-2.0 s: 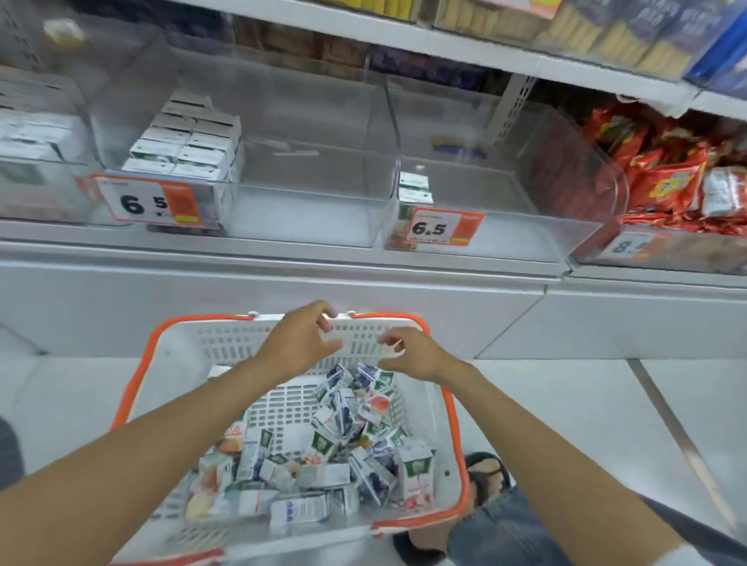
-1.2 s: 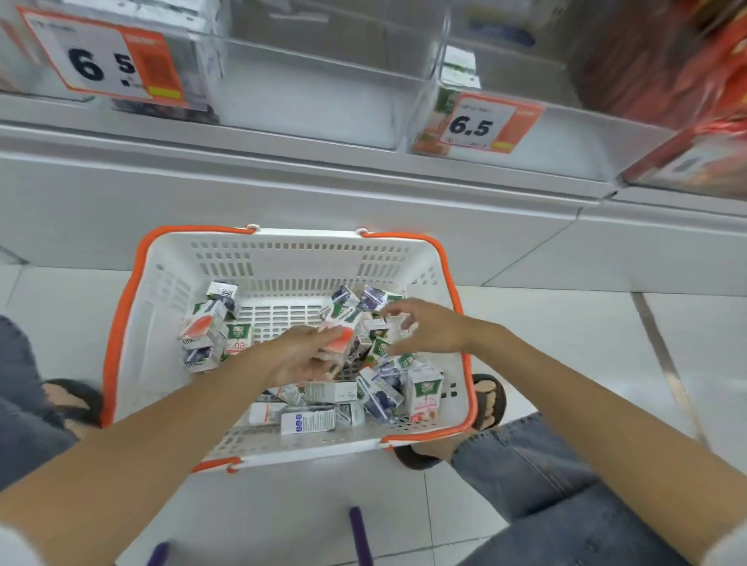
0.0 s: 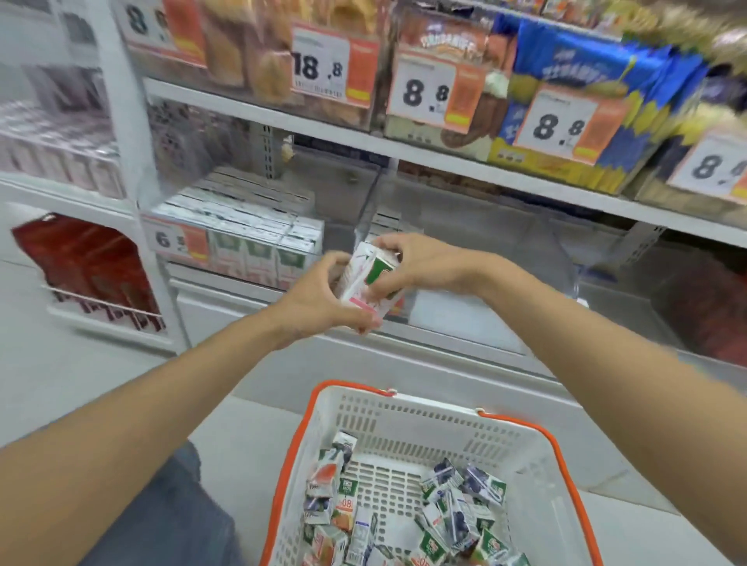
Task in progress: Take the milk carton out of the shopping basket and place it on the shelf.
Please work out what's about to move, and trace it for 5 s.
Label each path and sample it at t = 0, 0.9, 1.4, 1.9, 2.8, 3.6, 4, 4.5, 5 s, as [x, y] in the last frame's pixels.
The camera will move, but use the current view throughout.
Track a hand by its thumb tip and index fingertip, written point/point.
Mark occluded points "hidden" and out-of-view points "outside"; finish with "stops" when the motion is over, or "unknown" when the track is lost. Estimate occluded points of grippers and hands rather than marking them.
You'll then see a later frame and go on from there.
peach milk carton: [368, 284] [311, 224] [309, 226] [309, 226] hidden hidden hidden hidden hidden
orange-print milk carton: hidden hidden hidden hidden hidden [344, 514] [365, 459] [352, 339] [284, 263]
pink-print milk carton: hidden hidden hidden hidden hidden [374, 535] [386, 438] [416, 327] [331, 240]
left hand: [381, 326]/[362, 268] [288, 253]/[279, 216] [287, 251]/[277, 217] [349, 375]/[332, 362] [394, 518]/[370, 483] [357, 496]/[355, 498] [388, 443]/[373, 440] [383, 342]/[369, 327] [300, 267]/[289, 256]
right hand: [367, 298]/[367, 274] [303, 220]/[305, 223] [307, 221]/[310, 196] [378, 381]/[374, 373] [383, 501]/[388, 480] [389, 560]/[383, 533] [381, 460]/[379, 406] [425, 331]/[434, 307] [338, 244]/[343, 214]

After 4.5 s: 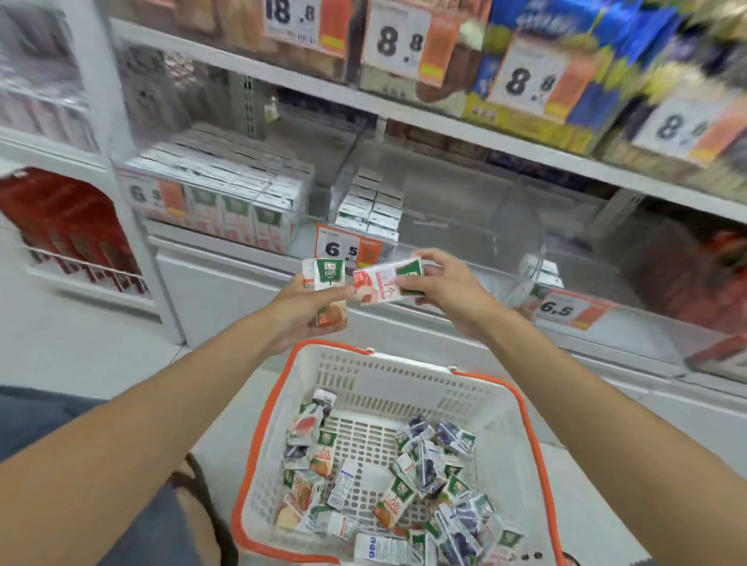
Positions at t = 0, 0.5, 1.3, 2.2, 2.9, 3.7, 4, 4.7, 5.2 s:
orange-print milk carton: [326, 293] [259, 218] [220, 139] [222, 134] [480, 222] [534, 257] hidden hidden hidden
pink-print milk carton: [388, 281] [304, 194] [323, 147] [284, 160] hidden hidden hidden hidden hidden
blueberry milk carton: [343, 483] [343, 483] [343, 483] [343, 483] [343, 483] [343, 483] [343, 483] [343, 483] [356, 462]
left hand: [355, 294]/[343, 283] [275, 222]/[264, 212] [229, 147]/[226, 134] [233, 147]/[230, 131] [465, 252]/[462, 221] [546, 280]/[536, 224] [531, 298]/[526, 280] [356, 447]/[358, 438] [377, 462]/[368, 448]
right hand: [395, 285]/[404, 262] [311, 198]/[316, 167] [322, 151]/[323, 129] [265, 161]/[266, 125] [486, 227]/[490, 206] [538, 267]/[526, 250] [557, 275]/[554, 261] [425, 459]/[434, 439] [414, 451]/[418, 421]

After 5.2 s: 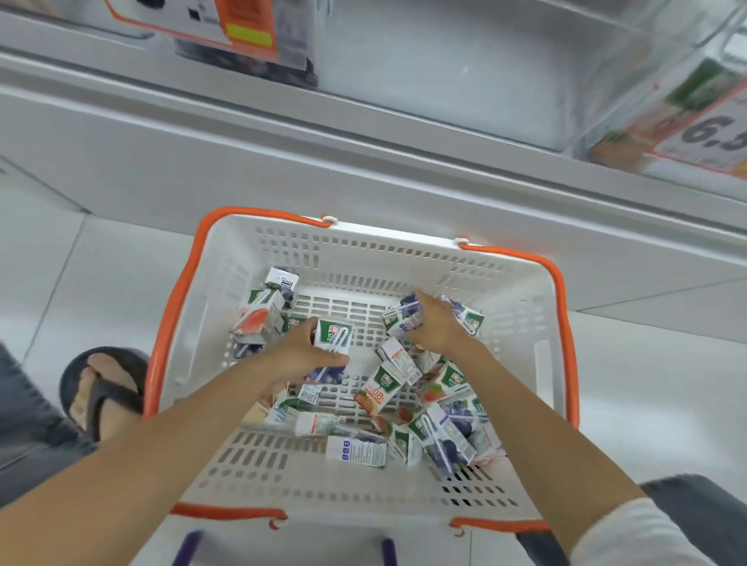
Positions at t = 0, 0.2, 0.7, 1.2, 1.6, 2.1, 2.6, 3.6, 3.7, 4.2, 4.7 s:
blueberry milk carton: [330, 350] [316, 353] [328, 292] [333, 91] outside outside stops
blueberry milk carton: [403, 315] [400, 318] [362, 292] [387, 144] outside [369, 15] [362, 6] stops
peach milk carton with straw: [258, 315] [258, 315] [258, 315] [258, 315] [258, 315] [258, 315] [258, 315] [256, 305] [248, 306] [254, 307] [386, 217]
orange-print milk carton: [289, 341] [289, 341] [289, 341] [289, 341] [289, 341] [289, 341] [289, 341] [289, 341] [289, 341] [304, 335] [487, 258]
left hand: [348, 366]/[339, 343] [334, 366]/[326, 342] [360, 281]/[356, 301] [407, 195]/[363, 16] [318, 10]/outside outside [248, 237]/[223, 210] [245, 305]/[240, 279] [238, 306]/[231, 279] [249, 309]/[242, 280] [421, 246]/[406, 186]
right hand: [403, 335]/[412, 297] [417, 334]/[411, 300] [355, 315]/[358, 289] [374, 150]/[359, 7] outside outside [310, 243]/[309, 232] [296, 317]/[295, 297] [296, 334]/[308, 307] [312, 340]/[318, 313] [503, 271]/[490, 208]

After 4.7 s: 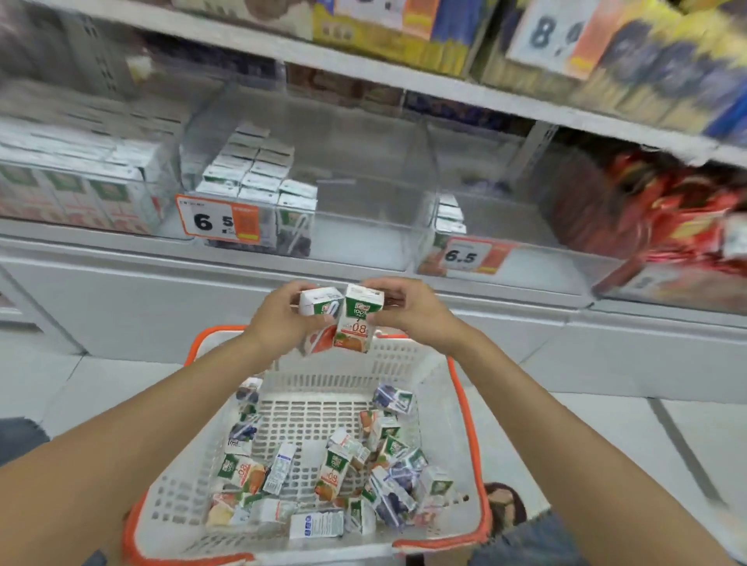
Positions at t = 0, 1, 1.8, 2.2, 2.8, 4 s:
peach milk carton with straw: [320, 319] [396, 218] [243, 137] [157, 141] [172, 206] hidden
orange-print milk carton: [357, 317] [441, 193] hidden hidden hidden hidden
left hand: [331, 321]/[321, 294] [410, 202]/[412, 187] [229, 153]/[205, 124] [112, 189]/[101, 152] [104, 209]/[98, 162] [236, 431]/[243, 423]
right hand: [371, 326]/[360, 298] [451, 209]/[439, 203] [245, 145]/[243, 107] [149, 141]/[144, 112] [150, 193]/[161, 188] [278, 451]/[287, 451]

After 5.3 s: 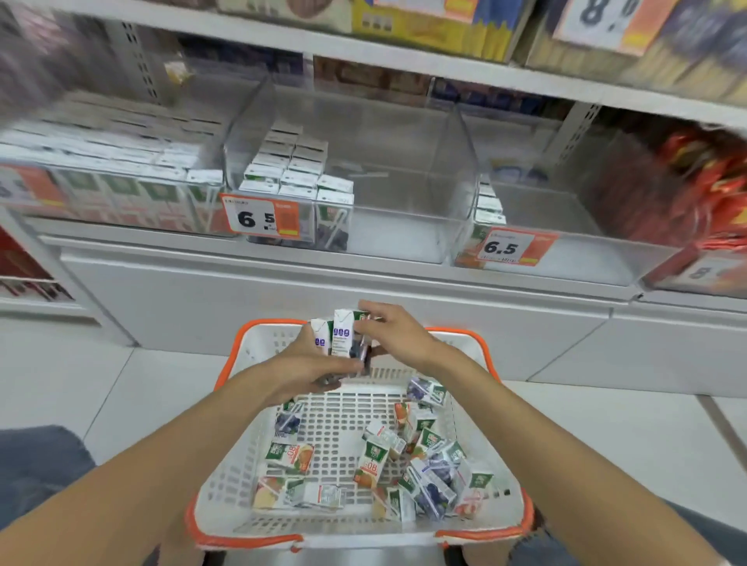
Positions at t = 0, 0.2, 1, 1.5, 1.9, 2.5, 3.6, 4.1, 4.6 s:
blueberry milk carton: [321, 338] [330, 295] [343, 153] [339, 160] [333, 161] hidden hidden hidden hidden
blueberry milk carton: [349, 336] [360, 301] [338, 165] [335, 174] [332, 172] hidden hidden hidden hidden
pair of orange-print milk cartons: [377, 455] [377, 455] [377, 455] [377, 455] [377, 455] [362, 454] [364, 365] [516, 227] [532, 205]
left hand: [363, 371]/[344, 337] [365, 331]/[352, 291] [327, 220]/[309, 165] [328, 223]/[306, 164] [322, 330]/[313, 315] [317, 436]/[323, 416] [376, 391]/[363, 353] [514, 277]/[485, 190] [491, 246]/[467, 159]
right hand: [353, 326]/[357, 304] [361, 308]/[362, 263] [334, 179]/[347, 153] [336, 172]/[346, 155] [361, 280]/[355, 275] [360, 456]/[354, 435] [381, 369]/[369, 344] [503, 239]/[507, 204] [526, 219]/[520, 195]

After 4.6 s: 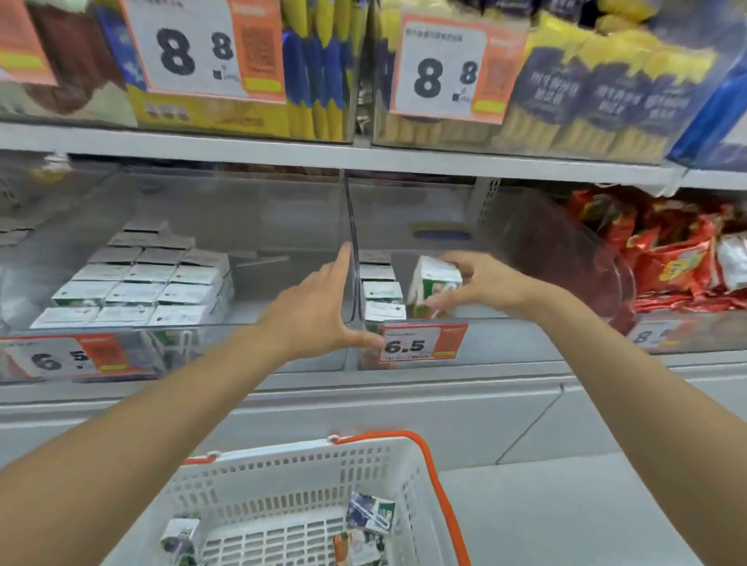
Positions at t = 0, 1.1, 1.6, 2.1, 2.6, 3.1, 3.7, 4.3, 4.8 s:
pair of orange-print milk cartons: [434, 287] [423, 301] stops
orange-print milk carton: hidden hidden [343, 565] outside outside outside [327, 405] [462, 225] [406, 258]
yellow-print milk carton: hidden hidden hidden hidden hidden outside [357, 400] [449, 245] [413, 274]
left hand: [389, 348]/[352, 242] outside/[214, 560] outside outside outside [204, 557]/[200, 549] [369, 481]/[367, 407] [401, 340]/[353, 227] [400, 336]/[353, 229]
right hand: [429, 306]/[424, 273] outside/[342, 556] outside/[352, 545] outside/[328, 548] outside/[297, 551] outside/[257, 526] [333, 445]/[329, 366] [426, 256]/[452, 213] [406, 277]/[398, 253]

